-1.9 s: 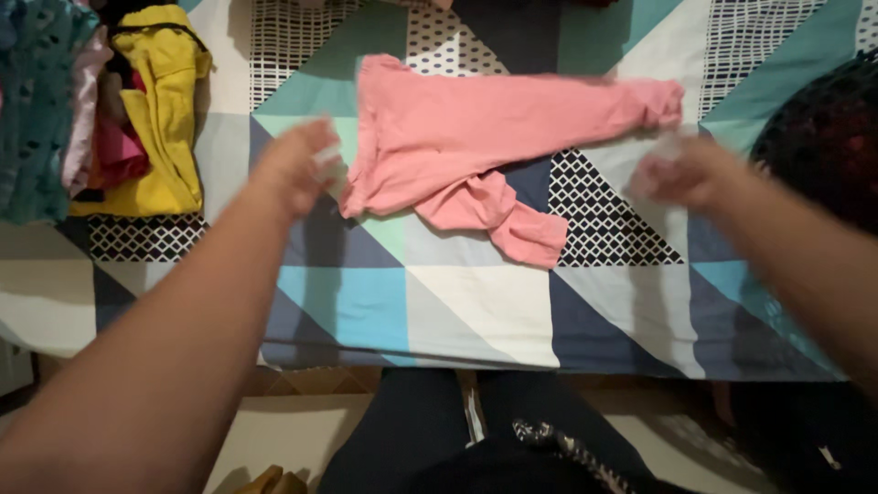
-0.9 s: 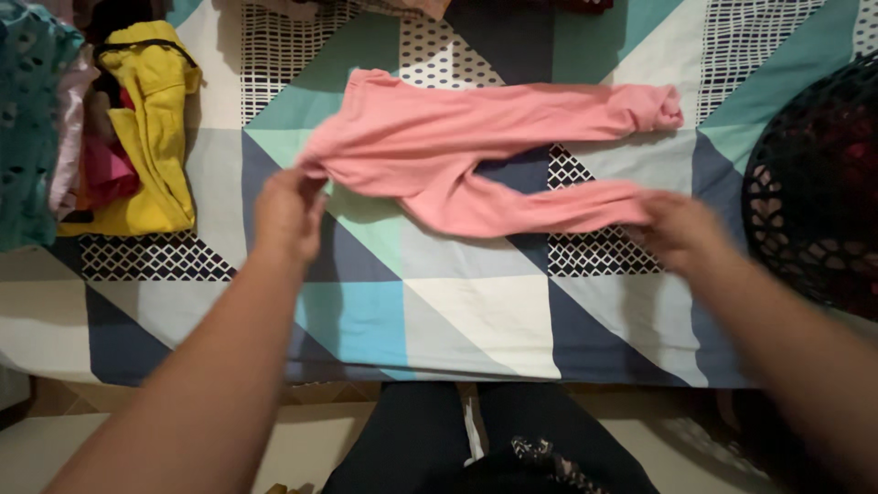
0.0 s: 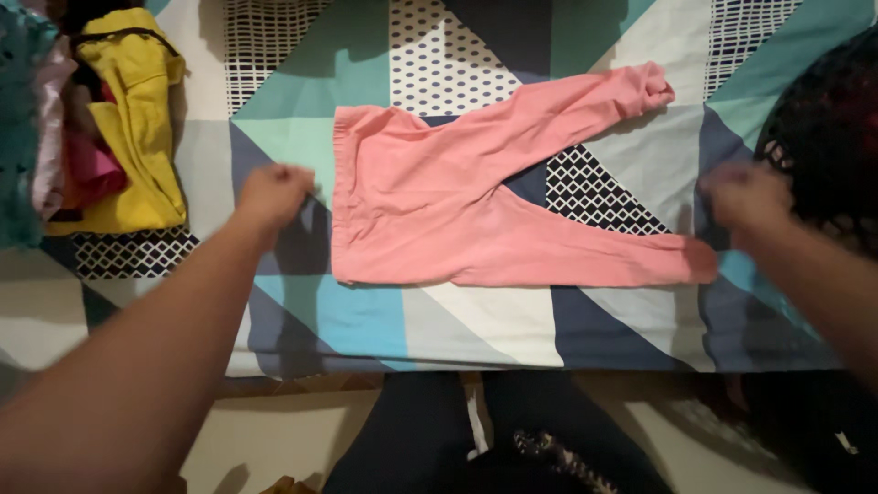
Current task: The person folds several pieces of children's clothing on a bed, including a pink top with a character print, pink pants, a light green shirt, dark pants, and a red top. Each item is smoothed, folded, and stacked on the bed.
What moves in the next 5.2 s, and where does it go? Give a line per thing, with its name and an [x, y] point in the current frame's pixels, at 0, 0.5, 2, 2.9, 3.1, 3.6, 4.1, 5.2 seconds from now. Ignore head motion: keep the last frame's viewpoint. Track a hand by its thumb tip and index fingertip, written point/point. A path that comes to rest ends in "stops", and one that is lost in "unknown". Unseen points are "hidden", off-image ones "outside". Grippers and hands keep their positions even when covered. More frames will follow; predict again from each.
pink pants: [473, 192] [481, 186] [474, 167] [487, 138] [483, 138] [478, 147] [484, 152] [494, 71]
left hand: [312, 174]/[310, 184] [349, 96]/[347, 117] [295, 101]/[305, 109] [348, 172]/[334, 183] [327, 160]/[320, 176] [353, 234]/[328, 192] [334, 247]/[349, 215] [317, 91]/[313, 108]
right hand: [709, 187]/[714, 182] [656, 78]/[659, 88] [686, 63]/[688, 69] [711, 174]/[705, 185] [676, 215]/[673, 217] [674, 235]/[680, 226] [711, 255]/[690, 227] outside/[719, 2]

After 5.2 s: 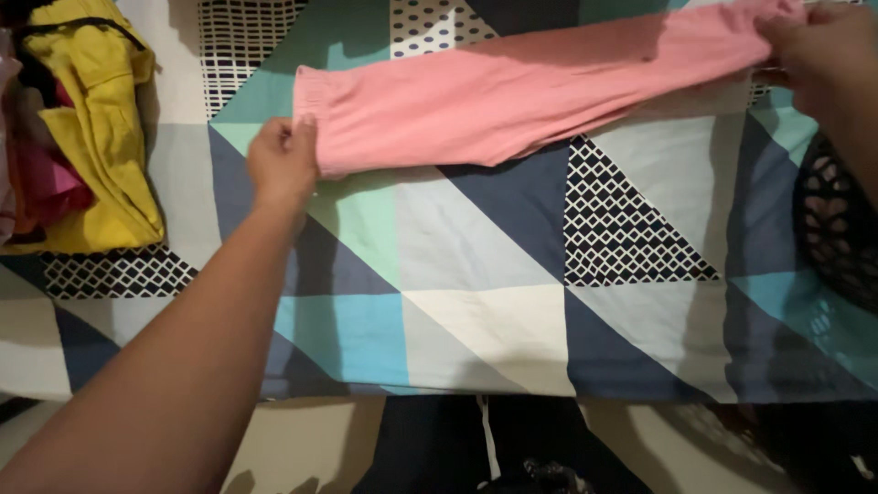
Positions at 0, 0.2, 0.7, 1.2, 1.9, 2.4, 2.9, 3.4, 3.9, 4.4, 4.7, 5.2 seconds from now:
pink pants: [508, 99] [504, 106] [501, 115] [497, 123] [505, 100] [483, 114] [451, 107] outside outside outside stops
left hand: [313, 122]/[310, 138] [312, 130]/[304, 143] [326, 140]/[326, 140] [303, 124]/[255, 72] [519, 145]/[482, 58] [436, 117]/[411, 108] [397, 130]/[437, 102] outside outside outside [347, 5]/outside [770, 156]/[760, 111]
right hand: [762, 20]/[758, 21] [743, 33]/[751, 35] [706, 78]/[700, 74] [700, 37]/[712, 17] [571, 53]/[530, 71] [529, 110]/[563, 93] [504, 92]/[497, 29] outside outside outside outside outside

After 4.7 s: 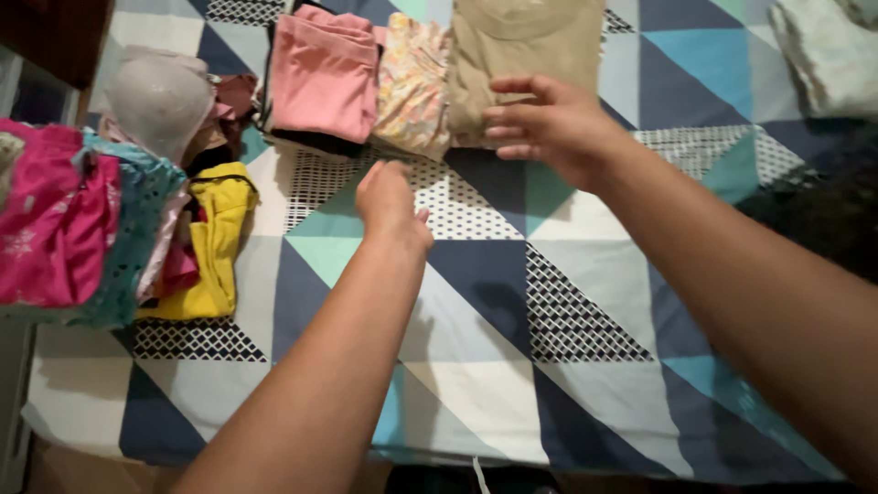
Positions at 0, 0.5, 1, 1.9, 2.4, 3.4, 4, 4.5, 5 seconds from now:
light green shirt: hidden hidden hidden [848, 254] outside [674, 245] [648, 268] [539, 352] [572, 373]
left hand: [406, 168]/[395, 165] [638, 242]/[634, 222] outside outside outside [486, 261]/[471, 223] [591, 401]/[573, 363] [522, 230]/[565, 259] [499, 219]/[580, 251]
right hand: [503, 112]/[495, 88] outside outside [854, 254]/[851, 261] outside outside/[785, 152] [766, 134]/[675, 130] [646, 493]/[621, 369] [674, 354]/[641, 345]

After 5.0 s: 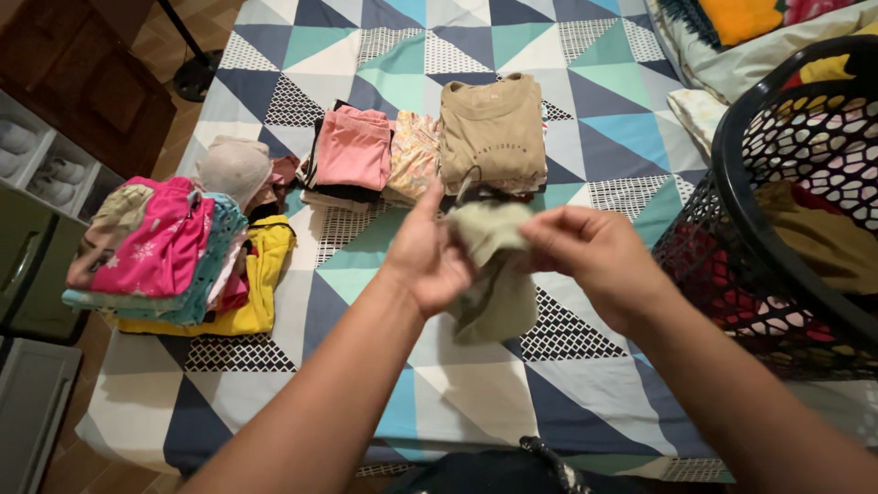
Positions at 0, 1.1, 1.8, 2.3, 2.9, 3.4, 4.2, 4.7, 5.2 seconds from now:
light green shirt: [491, 268] [512, 271] [531, 267] [539, 251] [523, 261] [522, 244] [521, 245] [513, 256] [477, 270]
left hand: [440, 181]/[493, 200] [499, 210]/[512, 215] [481, 198]/[510, 206] [508, 234]/[508, 232] [504, 245]/[502, 232] [494, 230]/[501, 215] [489, 240]/[492, 214] [477, 167]/[518, 177] [471, 160]/[501, 183]
right hand: [533, 228]/[521, 234] [565, 193]/[548, 202] [591, 172]/[552, 205] [613, 152]/[564, 170] [575, 188]/[538, 199] [579, 189]/[545, 192] [565, 202]/[540, 190] [548, 220]/[511, 210] [523, 200]/[518, 209]

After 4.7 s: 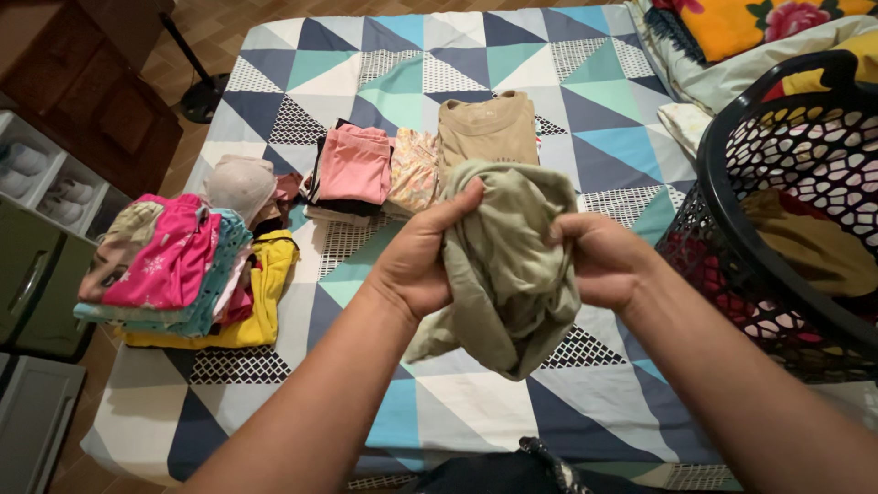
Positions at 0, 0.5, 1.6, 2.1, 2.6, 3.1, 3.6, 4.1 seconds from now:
light green shirt: [510, 263] [476, 277] [536, 244] [483, 266] [512, 284] [489, 288] [505, 268] [477, 249]
left hand: [473, 178]/[513, 187] [469, 172]/[498, 195] [445, 262]/[439, 249] [439, 194]/[476, 213] [466, 270]/[469, 265] [489, 247]/[492, 222] [458, 201]/[491, 189] [491, 187]/[519, 185]
right hand: [544, 229]/[508, 220] [519, 209]/[514, 218] [590, 142]/[557, 150] [556, 226]/[568, 202] [558, 193]/[531, 198] [530, 215]/[508, 211] [540, 193]/[514, 210] [533, 200]/[519, 200]

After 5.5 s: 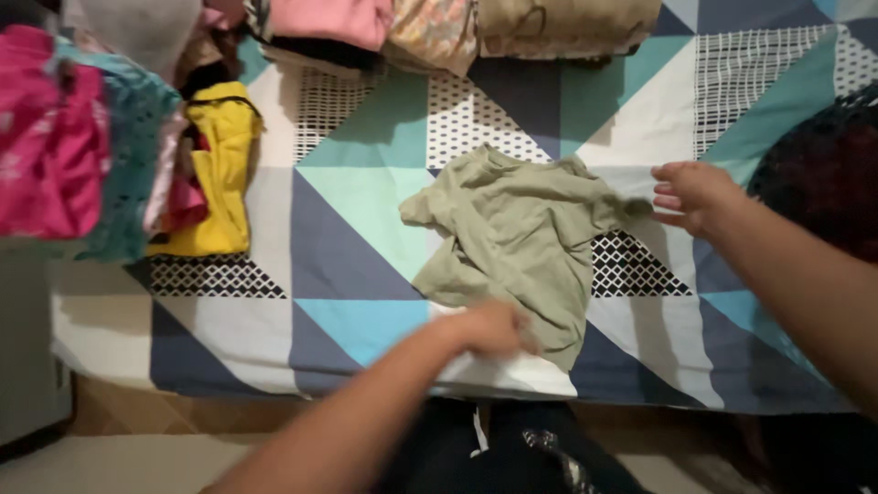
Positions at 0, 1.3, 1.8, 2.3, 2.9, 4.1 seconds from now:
light green shirt: [519, 240] [496, 171] [448, 145] [444, 131] [470, 167] [485, 198]
left hand: [534, 352]/[530, 334] [411, 107]/[414, 115] [359, 63]/[360, 75] [410, 81]/[402, 86] [381, 227]/[376, 243] [392, 267]/[370, 266]
right hand: [654, 175]/[659, 172] [601, 112]/[604, 112] [575, 131]/[571, 128] [617, 85]/[613, 80] [459, 70]/[461, 64] [643, 251]/[649, 248]

